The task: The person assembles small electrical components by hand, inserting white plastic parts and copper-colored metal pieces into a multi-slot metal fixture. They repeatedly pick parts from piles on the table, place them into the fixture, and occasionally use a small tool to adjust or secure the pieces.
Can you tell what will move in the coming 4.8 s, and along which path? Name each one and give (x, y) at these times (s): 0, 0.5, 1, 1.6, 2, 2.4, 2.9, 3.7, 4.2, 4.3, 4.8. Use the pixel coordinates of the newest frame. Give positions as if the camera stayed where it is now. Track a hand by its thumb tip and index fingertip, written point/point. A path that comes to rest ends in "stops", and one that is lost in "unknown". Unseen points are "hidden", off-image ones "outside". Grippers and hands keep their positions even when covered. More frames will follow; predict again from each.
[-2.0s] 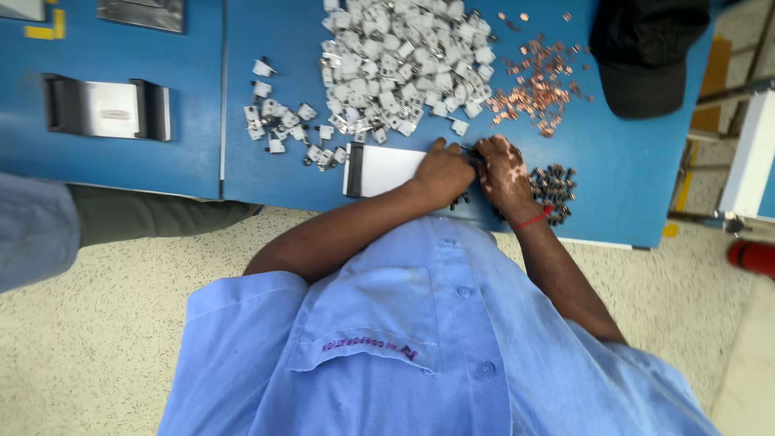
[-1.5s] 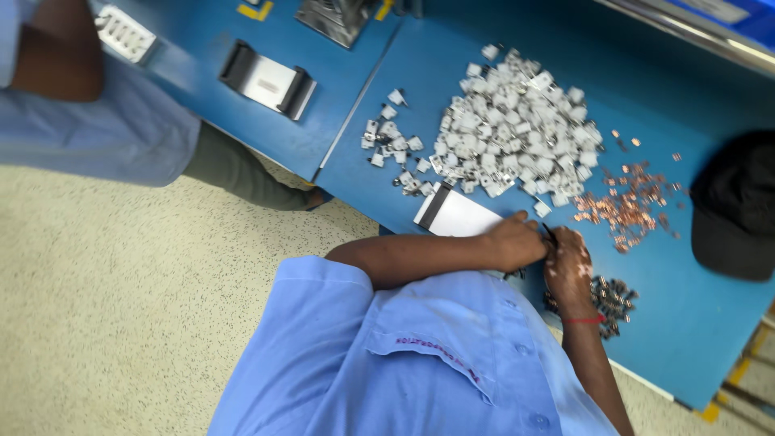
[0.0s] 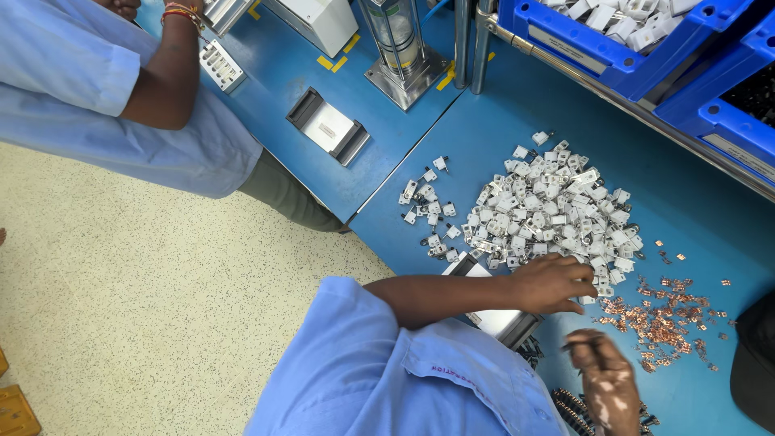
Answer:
black tweezers: (584, 344) (557, 358) (564, 357) (591, 336) (579, 331) (623, 325) (686, 347) (650, 353) (609, 332) (616, 333) (628, 338)
white plastic housing: hidden (588, 288) (571, 302) (551, 318) (556, 317) (559, 297) (597, 312) (498, 188) hidden hidden hidden
left hand: (576, 316)/(587, 299) (566, 299)/(581, 303) (564, 307)/(584, 299) (553, 335)/(561, 323) (557, 335)/(562, 321) (563, 311)/(572, 301) (600, 325)/(609, 317) (498, 196)/(507, 181) (570, 324)/(578, 331) (569, 325)/(575, 329) (572, 319)/(586, 326)
right hand: (586, 355)/(570, 341) (537, 365)/(536, 360) (543, 363)/(542, 354) (573, 333)/(575, 324) (572, 328)/(577, 321) (612, 323)/(613, 309) (682, 347)/(682, 343) (647, 350)/(643, 349) (608, 339)/(614, 329) (608, 339)/(619, 335) (613, 338)/(622, 336)

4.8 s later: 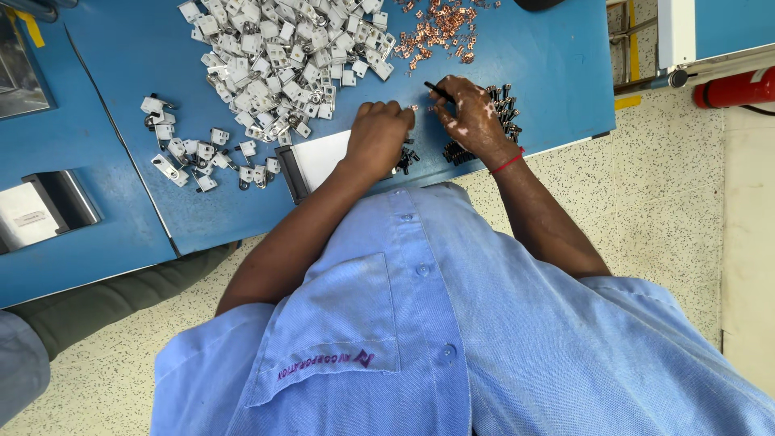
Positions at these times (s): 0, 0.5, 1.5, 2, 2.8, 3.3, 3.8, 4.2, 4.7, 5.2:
black tweezers: (443, 94) (433, 89) (412, 121) (412, 183) (415, 140) (407, 139) (424, 113) (412, 128) (405, 126) (468, 105)
five-slot metal fixture plate: outside outside outside outside outside outside outside outside outside (92, 177)
white plastic housing: hidden hidden hidden hidden (365, 143) (390, 147) (387, 141) (379, 141) (213, 160) hidden
left hand: (393, 136)/(407, 128) (363, 121)/(365, 115) (381, 138)/(382, 134) (314, 141)/(319, 129) (373, 151)/(367, 135) (388, 158)/(388, 143) (388, 152)/(386, 135) (383, 154)/(383, 137) (227, 159)/(210, 146) (45, 195)/(58, 174)
right hand: (435, 108)/(438, 98) (429, 104)/(427, 100) (392, 141)/(396, 129) (392, 199)/(391, 194) (393, 152)/(398, 141) (387, 153)/(388, 127) (426, 115)/(426, 107) (404, 139)/(402, 137) (405, 130)/(405, 121) (465, 105)/(468, 97)

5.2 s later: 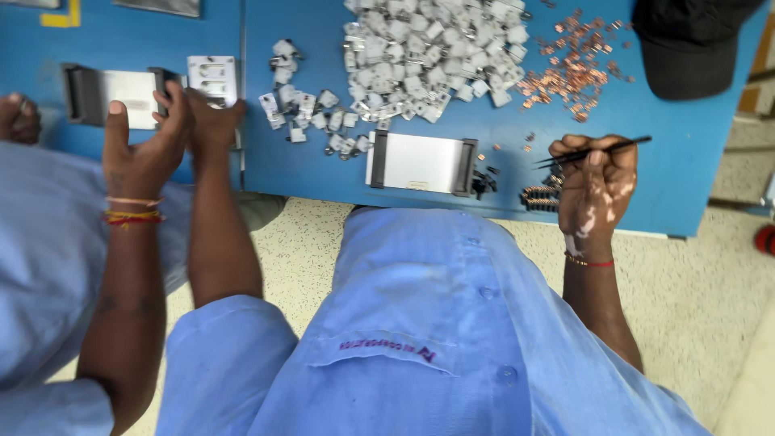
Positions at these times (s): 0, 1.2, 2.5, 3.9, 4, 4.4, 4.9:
black tweezers: (593, 150) (538, 149) (518, 168) (513, 160) (511, 158) (558, 138) (548, 151)
five-slot metal fixture plate: (213, 97) (432, 157) stops
left hand: (165, 99)/(186, 84) (418, 175)/(427, 184) (482, 171)/(482, 165) (474, 167)/(472, 154) (478, 168)/(475, 155) stops
right hand: (592, 149)/(594, 142) (522, 155)/(533, 154) (497, 171)/(503, 156) (492, 158)/(497, 150) (490, 161)/(494, 147) (553, 144)/(557, 133) (539, 153)/(548, 144)

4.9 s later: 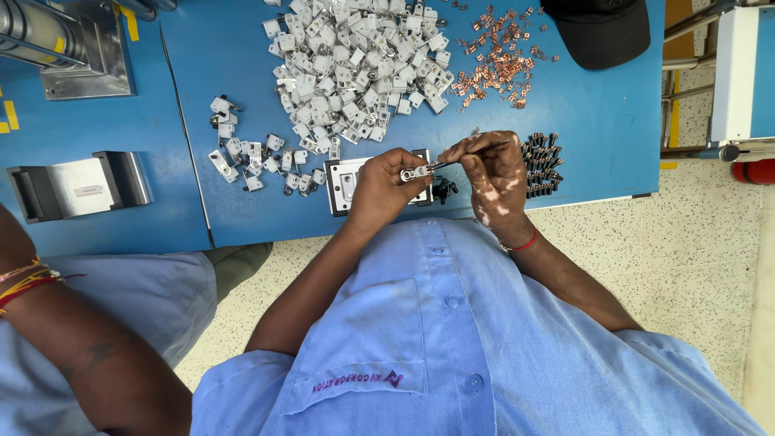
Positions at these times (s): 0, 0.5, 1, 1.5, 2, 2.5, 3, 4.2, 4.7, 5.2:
black tweezers: (475, 154) (467, 150) (460, 138) (481, 132) (511, 150) (523, 139) (483, 154) (454, 166) (453, 150) (453, 158)
white plastic housing: hidden hidden hidden hidden hidden hidden hidden (391, 156) (414, 165) (421, 168)
left hand: (429, 181)/(424, 167) (419, 182)/(422, 163) (415, 175)/(408, 158) (452, 183)/(454, 182) (458, 177)/(458, 177) (461, 171)/(465, 159) (436, 146)/(440, 144) (395, 160)/(393, 144) (414, 175)/(417, 156) (422, 179)/(424, 160)
right hand: (466, 158)/(473, 147) (461, 155)/(460, 150) (451, 142)/(454, 133) (464, 144)/(475, 134) (488, 157)/(493, 152) (498, 146)/(508, 140) (451, 157)/(466, 144) (433, 168)/(436, 161) (435, 152)/(433, 142) (449, 157)/(456, 148)

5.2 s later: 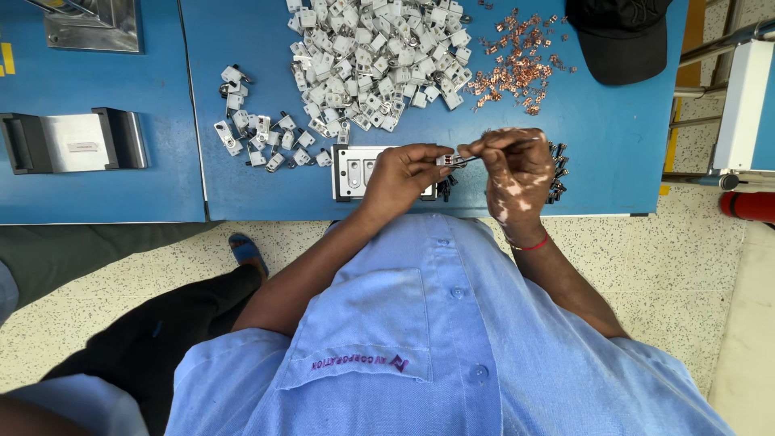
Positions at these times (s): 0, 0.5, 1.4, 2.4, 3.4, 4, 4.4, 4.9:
black tweezers: (492, 151) (486, 151) (493, 117) (528, 120) (463, 205) (476, 159) (462, 153) (490, 142)
white plastic housing: (449, 160) (440, 160) (397, 162) (403, 166) stops
white plastic housing: hidden hidden hidden hidden (343, 90) (403, 143) (432, 153) (440, 156)
left hand: (446, 172)/(451, 152) (442, 170)/(449, 151) (404, 172)/(401, 148) (466, 163)/(472, 154) (350, 108)/(346, 93) (407, 149)/(401, 137) (435, 163)/(436, 149) (442, 167)/(442, 149)
right hand: (489, 149)/(496, 142) (471, 161)/(476, 153) (489, 129)/(492, 119) (503, 125)/(512, 125) (437, 222)/(432, 215) (454, 163)/(456, 153) (445, 157)/(442, 136) (488, 145)/(487, 138)

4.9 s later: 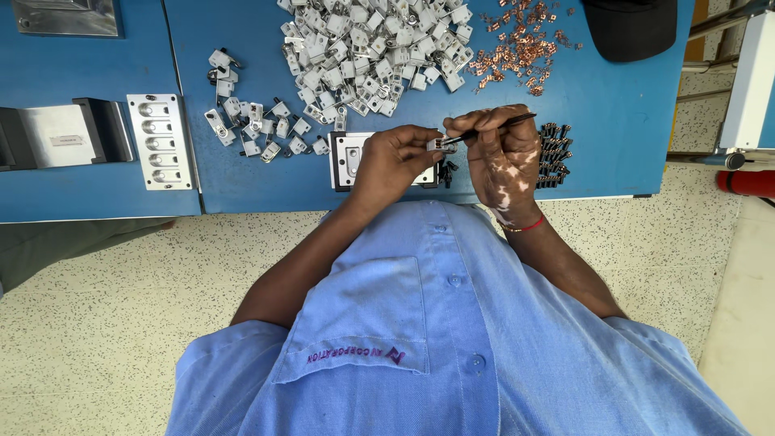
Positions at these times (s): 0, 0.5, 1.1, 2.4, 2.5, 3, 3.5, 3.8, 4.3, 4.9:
black tweezers: (488, 128) (523, 106) (481, 121) (489, 205) (479, 205) (438, 167) (435, 161) (431, 205) (435, 185) (432, 147)
white plastic housing: (436, 144) (375, 138) (384, 151) (379, 155) (379, 155) (379, 155) (379, 155) (379, 155) (379, 155) hidden
white plastic housing: hidden hidden hidden hidden hidden hidden hidden (326, 81) (325, 84) (378, 135)
left hand: (438, 156)/(439, 137) (390, 150)/(386, 127) (390, 163)/(392, 139) (451, 157)/(453, 148) (436, 160)/(436, 154) (403, 163)/(406, 159) (368, 124)/(367, 112) (336, 87)/(315, 77) (336, 93)/(320, 76) (391, 145)/(386, 127)
right hand: (486, 131)/(485, 124) (499, 110)/(498, 106) (477, 133)/(483, 123) (470, 222)/(466, 213) (461, 224)/(455, 214) (424, 167)/(427, 147) (411, 171)/(417, 160) (413, 225)/(411, 216) (416, 208)/(411, 187) (415, 151)/(422, 132)

